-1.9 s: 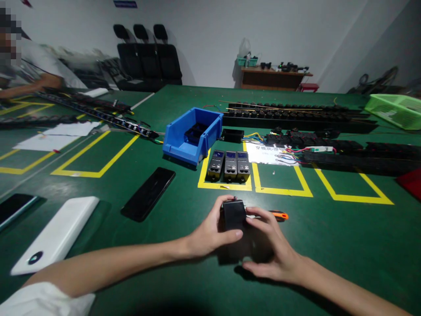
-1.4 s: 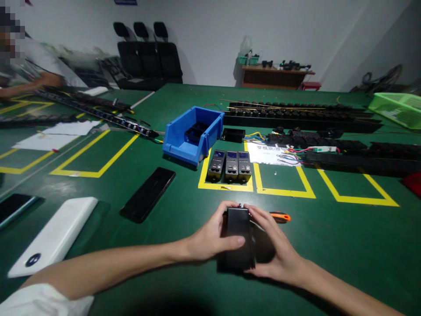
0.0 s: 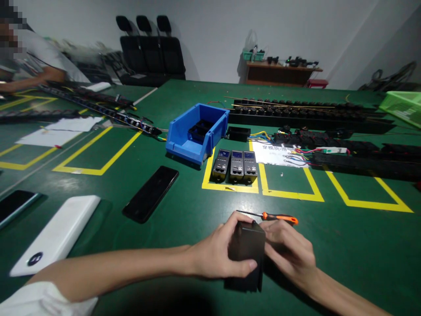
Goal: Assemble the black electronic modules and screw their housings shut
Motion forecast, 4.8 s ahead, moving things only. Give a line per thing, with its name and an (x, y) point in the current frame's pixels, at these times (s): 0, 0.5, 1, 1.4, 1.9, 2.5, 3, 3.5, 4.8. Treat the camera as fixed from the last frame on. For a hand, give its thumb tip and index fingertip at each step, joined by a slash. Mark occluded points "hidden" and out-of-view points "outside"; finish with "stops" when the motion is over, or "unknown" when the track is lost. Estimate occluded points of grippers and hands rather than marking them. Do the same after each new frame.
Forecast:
black electronic module: (247, 253) (247, 252) (239, 233) (241, 242) (238, 232) (206, 187) (205, 183) (194, 193) (211, 172)
left hand: (256, 269)/(253, 227) (257, 265)/(251, 224) (250, 239)/(243, 208) (255, 248)/(248, 214) (252, 252)/(246, 214) (205, 199)/(211, 175) (207, 194)/(206, 164) (193, 210)/(201, 180) (214, 188)/(214, 163)
right hand: (265, 243)/(269, 249) (265, 238)/(264, 241) (259, 288)/(255, 216) (253, 283)/(259, 223) (250, 288)/(256, 225) (254, 253)/(254, 225) (255, 250)/(252, 224) (253, 243)/(247, 220) (228, 182)/(221, 153)

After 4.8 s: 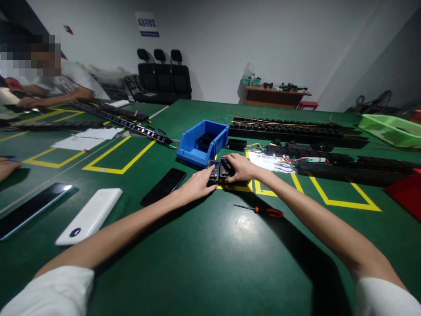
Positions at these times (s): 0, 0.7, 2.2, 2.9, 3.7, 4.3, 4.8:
black electronic module: (214, 173) (215, 171) (212, 178) (215, 177) (224, 168) (225, 168) (233, 169)
black electronic module: (224, 170) (225, 170) (231, 169) (231, 169) (233, 168) (235, 169) (243, 170)
black electronic module: (231, 170) (236, 171) (241, 170) (241, 170) (244, 169) (245, 169) (253, 170)
black electronic module: hidden (246, 170) (251, 170) (252, 171) (255, 169) (256, 170) (265, 172)
left hand: (216, 185)/(216, 165) (219, 184)/(220, 164) (210, 189)/(212, 169) (218, 191)/(218, 170) (229, 182)/(228, 160) (231, 182)/(230, 160) (239, 184)/(239, 163)
right hand: (227, 182)/(222, 158) (244, 183)/(239, 158) (242, 182)/(242, 158) (247, 186)/(248, 159) (250, 184)/(251, 157) (252, 183)/(253, 157) (261, 186)/(261, 159)

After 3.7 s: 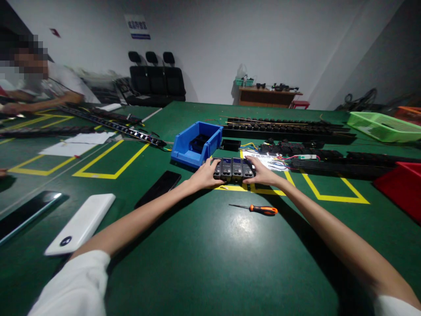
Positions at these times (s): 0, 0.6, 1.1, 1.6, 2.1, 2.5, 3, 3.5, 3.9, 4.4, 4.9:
black electronic module: (218, 169) (220, 169) (227, 169) stops
black electronic module: (227, 169) (229, 169) (237, 169) stops
black electronic module: (237, 169) (239, 169) (247, 169) stops
black electronic module: (248, 169) (250, 169) (258, 171) (259, 173) (276, 184) (254, 223) (237, 224) stops
black module front cover: hidden hidden hidden hidden hidden (257, 220) (239, 222) stops
left hand: (223, 182)/(222, 160) (225, 182)/(224, 160) (234, 183)/(233, 162) (235, 184)/(233, 162) (249, 216)/(257, 207) (250, 261)/(247, 199) (231, 251)/(235, 199) (231, 251)/(235, 202) (231, 252)/(234, 201) stops
right hand: (245, 183)/(244, 156) (246, 182)/(246, 156) (255, 184)/(255, 158) (257, 187)/(257, 160) (273, 197)/(274, 168) (253, 248)/(252, 196) (235, 251)/(235, 200) (236, 253)/(236, 209) (235, 256)/(238, 202) (236, 255)/(240, 198) (236, 254)/(240, 198)

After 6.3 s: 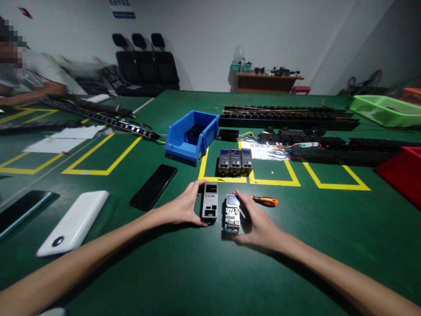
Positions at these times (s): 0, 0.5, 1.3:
black module front cover: (210, 202) (209, 191) (209, 191)
left hand: (208, 226)/(211, 183) (236, 241)/(244, 191) (238, 238)/(243, 195)
right hand: (236, 238)/(236, 193) (239, 233)/(238, 193) (254, 233)/(256, 188)

